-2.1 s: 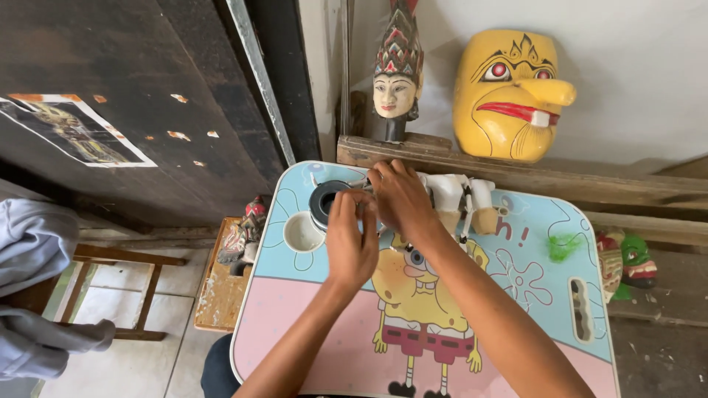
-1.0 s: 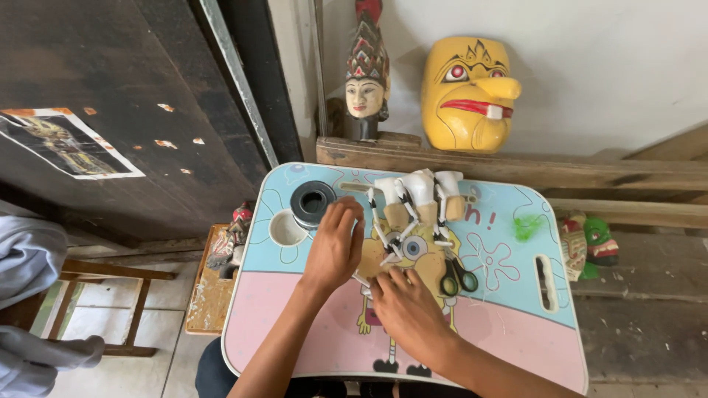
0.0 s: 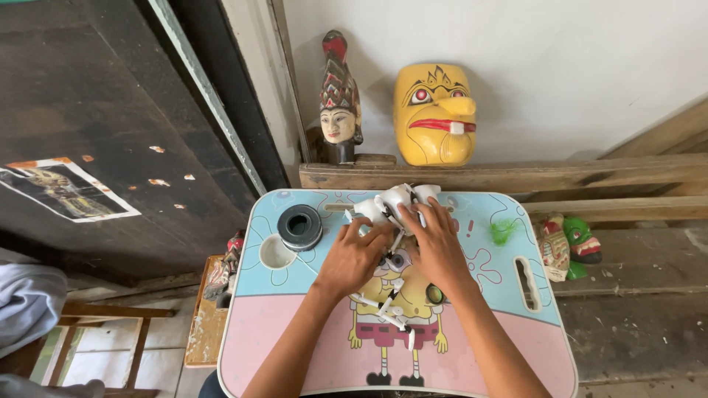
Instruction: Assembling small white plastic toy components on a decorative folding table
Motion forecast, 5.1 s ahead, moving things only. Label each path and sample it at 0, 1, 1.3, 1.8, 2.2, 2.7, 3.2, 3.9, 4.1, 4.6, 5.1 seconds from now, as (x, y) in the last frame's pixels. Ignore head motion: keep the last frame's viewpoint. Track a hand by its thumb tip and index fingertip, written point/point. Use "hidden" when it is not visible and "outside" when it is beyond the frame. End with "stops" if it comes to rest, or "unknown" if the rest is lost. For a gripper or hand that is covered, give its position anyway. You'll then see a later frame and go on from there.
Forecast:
white puppet torso with jointed arms: (397, 202) (398, 204) (412, 193) (424, 191) (421, 192) (406, 200) (422, 201) (396, 210) (393, 205) stops
white puppet torso with jointed arms: (371, 212) (344, 199) (343, 205) stops
left hand: (383, 248)/(385, 247) (357, 232)/(357, 228) (377, 237)/(376, 236) (380, 243)/(381, 238) (389, 246)/(389, 242) (395, 256)/(391, 258) (406, 275)/(408, 271) (407, 279)/(409, 276) (406, 275)/(406, 270) (398, 260)/(397, 257) (392, 252)/(391, 248)
right hand: (411, 244)/(401, 208) (401, 236)/(399, 214) (410, 227)/(417, 200) (419, 227)/(430, 200) (417, 226)/(426, 200) (408, 229)/(409, 204) (430, 234)/(435, 207) (398, 231)/(399, 212) (403, 226)/(397, 211) (434, 231)/(413, 225) (406, 266)/(402, 264)

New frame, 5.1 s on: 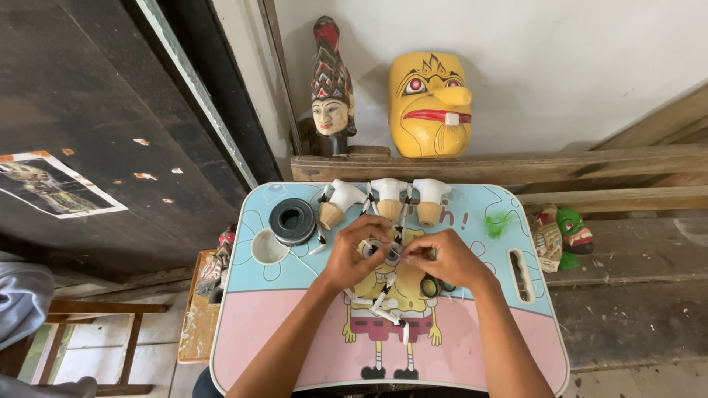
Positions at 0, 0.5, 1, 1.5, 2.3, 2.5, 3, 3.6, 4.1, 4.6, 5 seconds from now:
short piece of thin thread: (396, 250) (401, 264) (392, 228) (386, 231) (389, 225) (400, 227) (396, 229) (392, 225) (393, 227) (390, 226) (387, 226)
left hand: (389, 246)/(387, 242) (366, 227)/(366, 228) (381, 236)/(381, 230) (383, 236)/(385, 232) (369, 223)/(368, 224) (385, 230)/(376, 209) (391, 235)/(393, 231) (388, 230)/(389, 228) (387, 231)/(387, 230) (384, 231)/(384, 229) (380, 227)/(381, 226)
right hand: (403, 259)/(399, 258) (404, 268)/(401, 270) (409, 229)/(407, 220) (390, 234)/(385, 230) (411, 223)/(408, 227) (407, 225)/(404, 227) (399, 231)/(397, 234) (395, 231)/(393, 225) (403, 227)/(402, 223) (423, 214)/(447, 197) (419, 235)/(468, 185)

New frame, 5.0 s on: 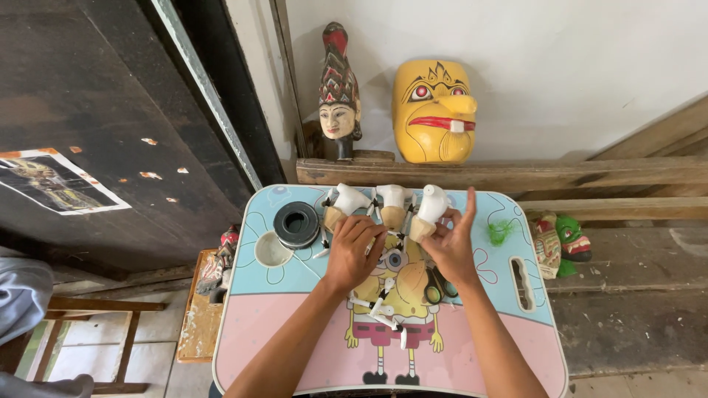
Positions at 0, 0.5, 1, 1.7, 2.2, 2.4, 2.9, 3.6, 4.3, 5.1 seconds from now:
white puppet torso without arms: (428, 212) (422, 231) (414, 234) (403, 240) stops
right hand: (422, 240)/(471, 192) (406, 263)/(436, 203) (395, 259)/(423, 202) (391, 264)/(419, 209) (395, 253)/(420, 212) (393, 252)/(418, 216) stops

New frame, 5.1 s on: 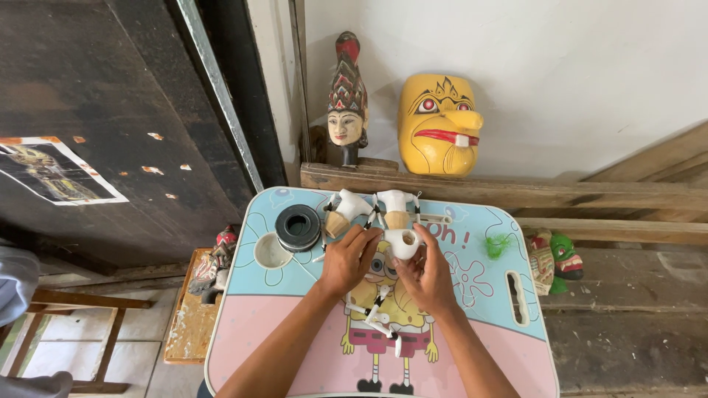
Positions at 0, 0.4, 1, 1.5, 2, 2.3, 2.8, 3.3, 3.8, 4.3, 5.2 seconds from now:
white puppet torso without arms: (403, 243) (404, 243) (403, 242) (402, 243) (403, 243) (403, 245) (405, 241) (406, 242) (409, 240) (437, 251) (422, 257)
left hand: (378, 237)/(381, 234) (378, 237)/(381, 235) (377, 241)/(380, 239) (377, 238)/(378, 239) (380, 237)/(384, 235) (378, 238)/(382, 239) (376, 237)/(383, 230) (379, 237)/(384, 235) (376, 234)/(379, 235) (390, 245)/(390, 247) (395, 251)/(394, 251)
right hand: (397, 262)/(417, 226) (397, 260)/(417, 226) (396, 261)/(416, 227) (396, 262)/(416, 227) (396, 262)/(417, 227) (395, 263)/(415, 228) (399, 259)/(419, 226) (398, 259)/(419, 226) (405, 257)/(421, 222) (401, 259)/(419, 242) (400, 258)/(406, 253)

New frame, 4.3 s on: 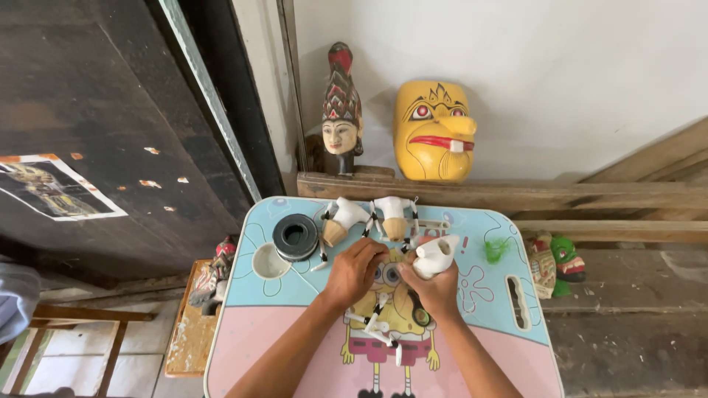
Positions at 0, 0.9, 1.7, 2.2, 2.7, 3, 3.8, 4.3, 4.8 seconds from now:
white puppet torso without arms: (435, 256) (420, 263) (420, 261) (426, 257) (414, 246) (410, 247) (410, 247) (408, 249) (417, 245)
short piece of thin thread: (394, 254) hidden hidden hidden (385, 239) (384, 242) hidden hidden (385, 241)
right hand: (399, 266)/(417, 249) (397, 265)/(404, 259) (402, 270)/(410, 264) (405, 264)/(414, 261) (400, 262)/(405, 252) (399, 265)/(400, 255) (401, 264)/(401, 256) (398, 266)/(401, 255) (404, 262)/(407, 251)

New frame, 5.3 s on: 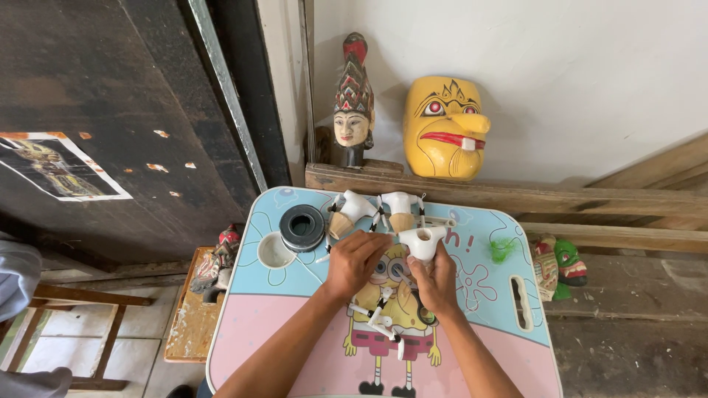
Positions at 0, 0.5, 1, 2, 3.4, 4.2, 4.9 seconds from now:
white puppet torso without arms: (423, 242) (422, 242) (417, 244) (410, 240) (407, 241) (410, 240) (413, 243)
right hand: (410, 258)/(412, 247) (409, 258)/(412, 249) (405, 262)/(409, 248) (395, 255)/(426, 226) (402, 257)/(408, 240) (404, 254)/(415, 235) (415, 248)/(418, 237)

